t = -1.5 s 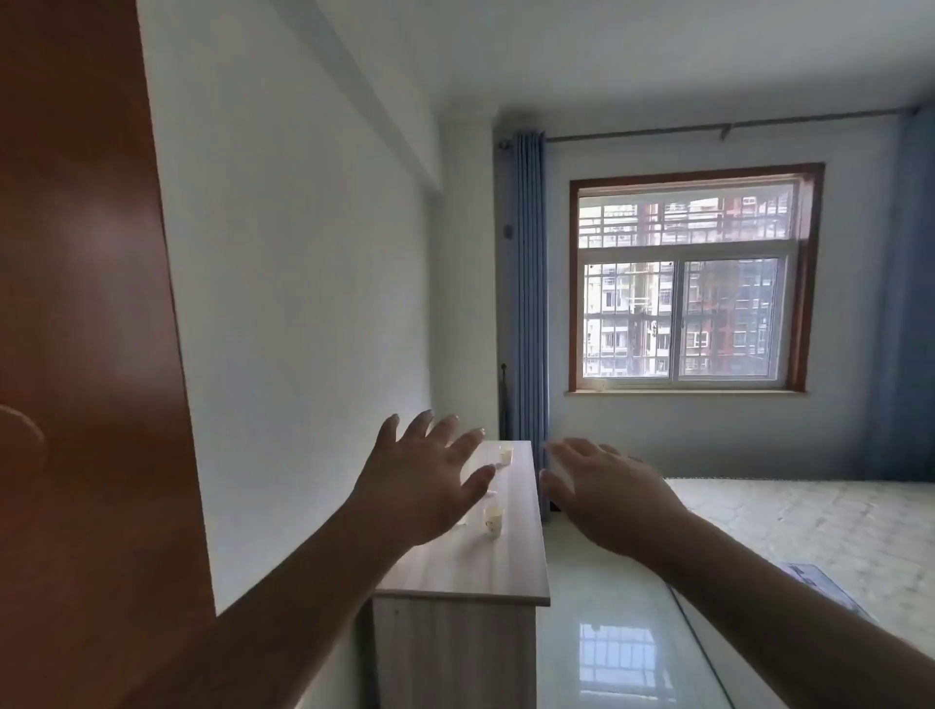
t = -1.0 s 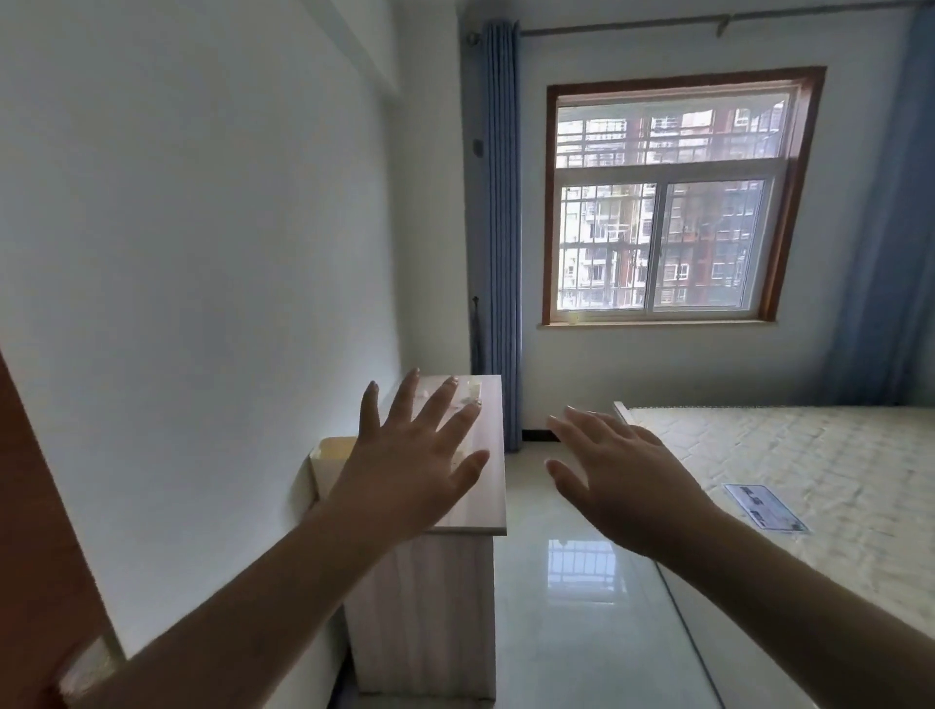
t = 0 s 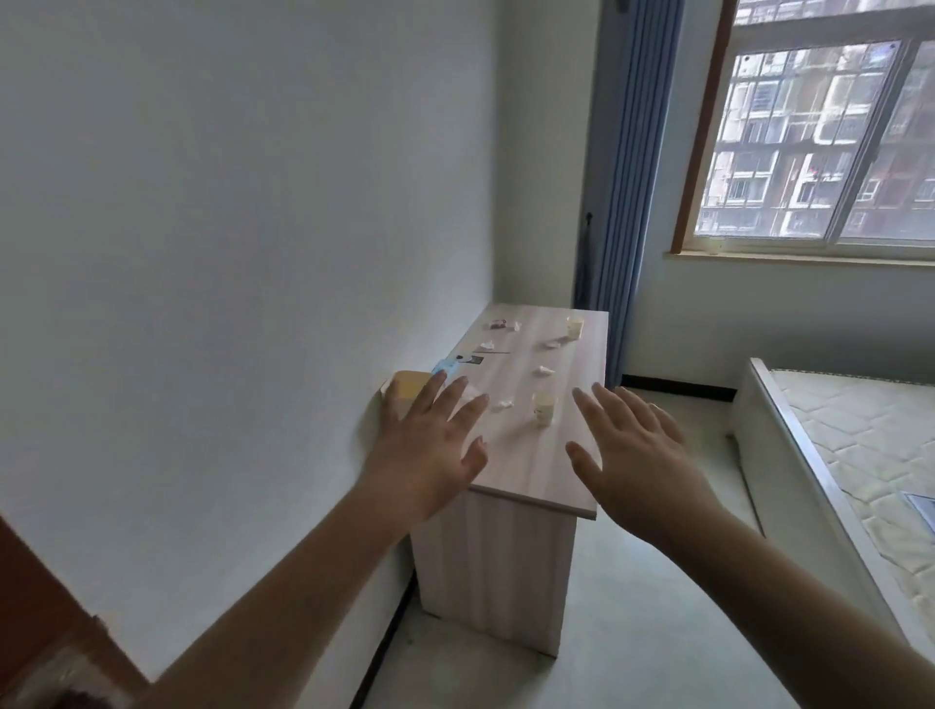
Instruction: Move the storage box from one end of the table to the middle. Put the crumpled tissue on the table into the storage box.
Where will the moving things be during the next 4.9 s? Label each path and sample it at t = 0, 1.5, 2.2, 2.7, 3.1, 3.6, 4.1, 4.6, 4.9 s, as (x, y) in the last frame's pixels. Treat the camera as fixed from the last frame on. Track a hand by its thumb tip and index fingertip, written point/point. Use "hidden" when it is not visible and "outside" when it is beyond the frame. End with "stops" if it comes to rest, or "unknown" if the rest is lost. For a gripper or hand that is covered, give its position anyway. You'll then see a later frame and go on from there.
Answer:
cream plastic storage box: (406, 392) (406, 392) (406, 392) (411, 396) (428, 391) (462, 401) (478, 397) (457, 394) (453, 392)
left hand: (479, 431)/(485, 385) (409, 385)/(393, 372) (390, 402)/(379, 410) (388, 400)/(383, 409) (398, 385)/(401, 396) (441, 388)/(441, 395) (456, 388)/(457, 394) (436, 387)/(432, 394) (431, 387)/(427, 388)
right hand: (568, 439)/(577, 382) (450, 371)/(450, 357) (422, 376)/(425, 363) (426, 385)/(433, 376) (447, 386)/(443, 376) (484, 393)/(481, 382) (498, 383)/(490, 379) (504, 381)/(496, 384) (496, 393)/(499, 391)

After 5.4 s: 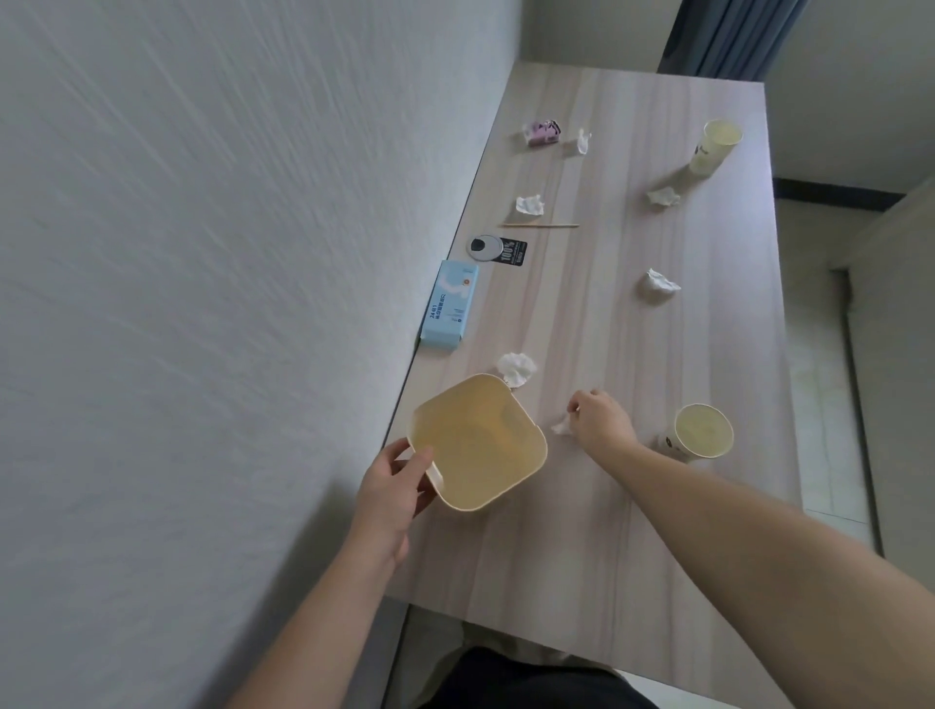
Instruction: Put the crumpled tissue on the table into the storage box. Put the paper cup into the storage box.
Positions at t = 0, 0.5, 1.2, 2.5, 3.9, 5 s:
cream plastic storage box: (478, 441) (464, 438) (510, 443) (604, 482) (660, 501) (647, 541)
crumpled white tissue: (514, 368) (510, 369) (549, 376) hidden hidden hidden
paper cup: (697, 434) (697, 434) (697, 434) (697, 434) (717, 534) hidden
left hand: (426, 447)/(416, 434) (408, 444)/(404, 432) (455, 436)/(442, 419) (568, 473)/(548, 444) (655, 503)/(622, 466) (616, 542)/(588, 492)
right hand: (580, 411)/(574, 409) (530, 362)/(525, 347) (576, 371)/(564, 364) (694, 461)/(729, 396) (721, 588)/(719, 480) (600, 579)/(593, 517)

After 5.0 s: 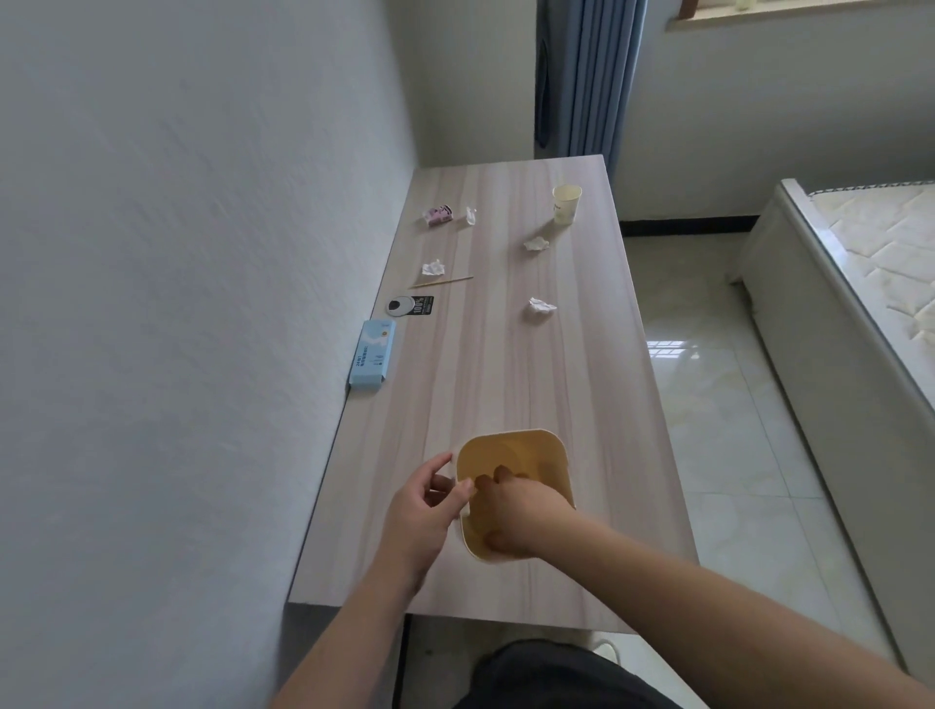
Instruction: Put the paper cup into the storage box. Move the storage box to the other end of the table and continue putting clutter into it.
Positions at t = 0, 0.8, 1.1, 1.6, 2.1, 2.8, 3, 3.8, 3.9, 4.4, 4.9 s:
cream plastic storage box: (514, 487) (549, 502) (636, 513) outside outside (925, 407) (911, 397) outside (923, 312) (775, 264) (650, 257)
paper cup: hidden (527, 527) (607, 538) outside outside (910, 429) (897, 420) outside (929, 333) (774, 279) (657, 273)
left hand: (469, 477)/(453, 450) (502, 472)/(497, 448) (588, 475)/(581, 447) (897, 604)/(875, 571) outside/(918, 519) (868, 372)/(850, 355) (858, 366)/(837, 354) (904, 304)/(873, 294) (889, 299)/(860, 288) (743, 254)/(716, 252) (623, 256)/(604, 258)
right hand: (482, 525)/(479, 482) (608, 539)/(617, 488) (715, 575)/(734, 510) outside outside outside outside outside outside (840, 234)/(812, 213) (705, 217)/(682, 198)

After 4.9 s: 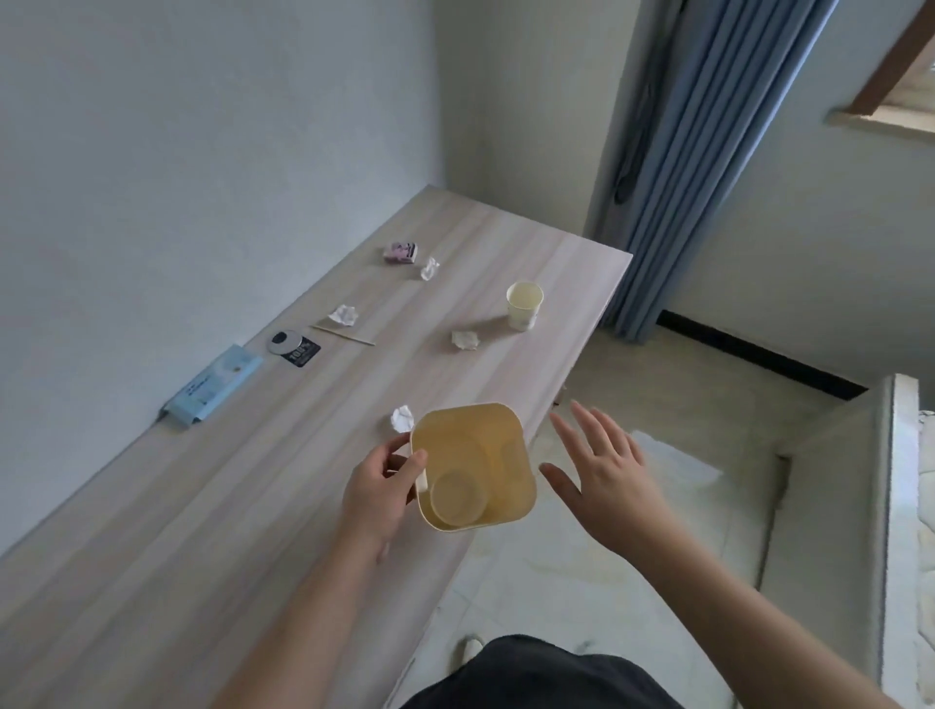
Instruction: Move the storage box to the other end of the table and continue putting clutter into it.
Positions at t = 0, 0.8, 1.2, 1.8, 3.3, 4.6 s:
cream plastic storage box: (472, 466) (352, 482) (324, 517) (283, 520) (390, 375) (386, 405)
paper cup: (457, 497) (369, 504) (344, 536) (299, 542) (400, 391) (388, 428)
left hand: (424, 452)/(417, 436) (304, 516)/(289, 509) (277, 561)/(264, 558) (234, 571)/(217, 564) (352, 395)/(340, 387) (343, 423)/(328, 413)
right hand: (546, 465)/(556, 411) (432, 396)/(418, 355) (397, 439)/(365, 403) (422, 421)/(407, 429) (461, 339)/(458, 343) (395, 352)/(379, 354)

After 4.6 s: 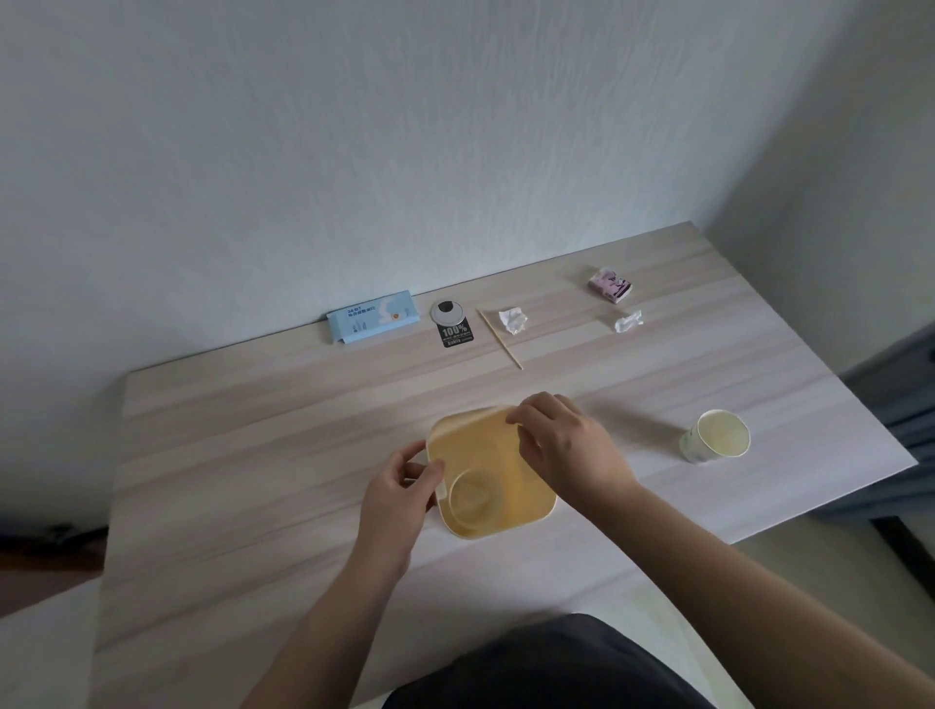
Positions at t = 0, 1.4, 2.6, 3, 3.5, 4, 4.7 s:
cream plastic storage box: (489, 472) (614, 449) (517, 458) (474, 471) (411, 447) (379, 384) (364, 358)
paper cup: (476, 498) (605, 476) hidden hidden hidden hidden hidden
paper cup: (716, 437) (703, 434) (523, 478) (474, 496) (407, 476) (379, 410) (368, 381)
left hand: (439, 461)/(432, 441) (567, 437)/(562, 418) (476, 448)/(467, 428) (430, 462)/(419, 442) (354, 449)/(344, 432) (328, 390)/(319, 377) (314, 373)/(304, 357)
right hand: (532, 433)/(515, 425) (692, 442)/(699, 404) (514, 491)/(500, 418) (453, 487)/(446, 426) (441, 401)/(437, 361) (431, 323)/(427, 299) (396, 340)/(393, 316)

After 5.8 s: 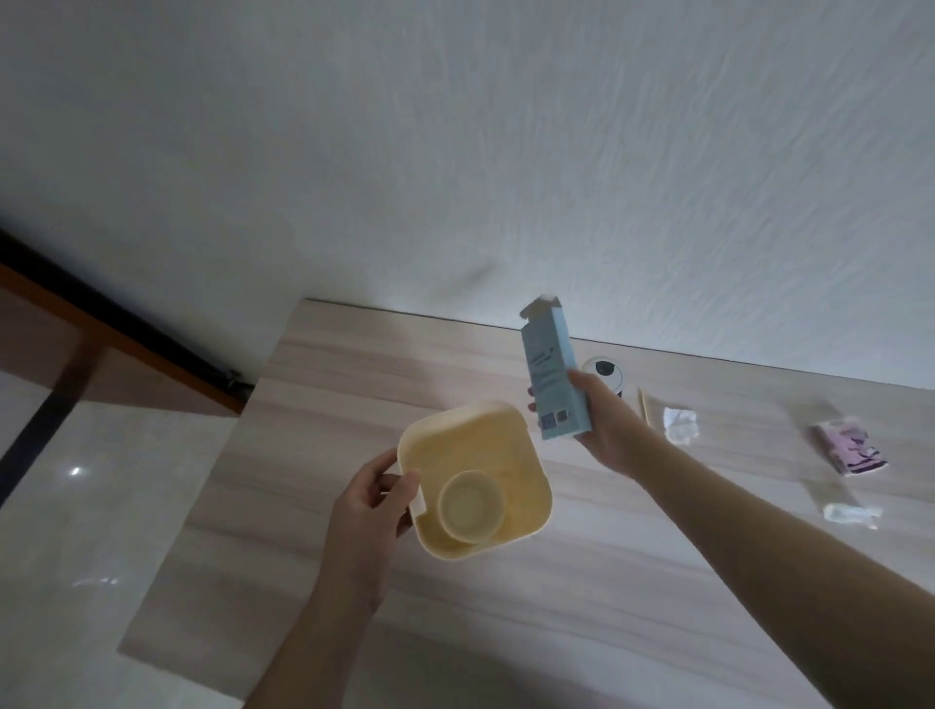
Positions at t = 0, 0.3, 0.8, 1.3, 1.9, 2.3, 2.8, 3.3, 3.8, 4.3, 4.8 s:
cream plastic storage box: (475, 479) (485, 513) (495, 585) outside outside outside outside outside (616, 653) (718, 588) (717, 544)
paper cup: (470, 507) (482, 547) (486, 625) outside outside outside outside outside (590, 687) (700, 631) (711, 584)
light blue cardboard carton: (554, 371) (599, 405) (664, 474) (453, 681) outside outside outside outside (599, 639) (708, 578) (707, 537)
left hand: (412, 475)/(410, 451) (420, 510)/(416, 484) (421, 571)/(417, 542) (386, 674)/(389, 636) outside/(434, 707) outside outside (597, 705)/(597, 674) (550, 604)/(550, 572) (651, 548)/(652, 522) (655, 518)/(653, 495)
right hand: (564, 374)/(541, 368) (624, 397)/(574, 394) (642, 503)/(627, 454) outside/(457, 658) outside outside outside outside (856, 696)/(846, 670) (881, 613)/(883, 573) (838, 545)/(839, 498)

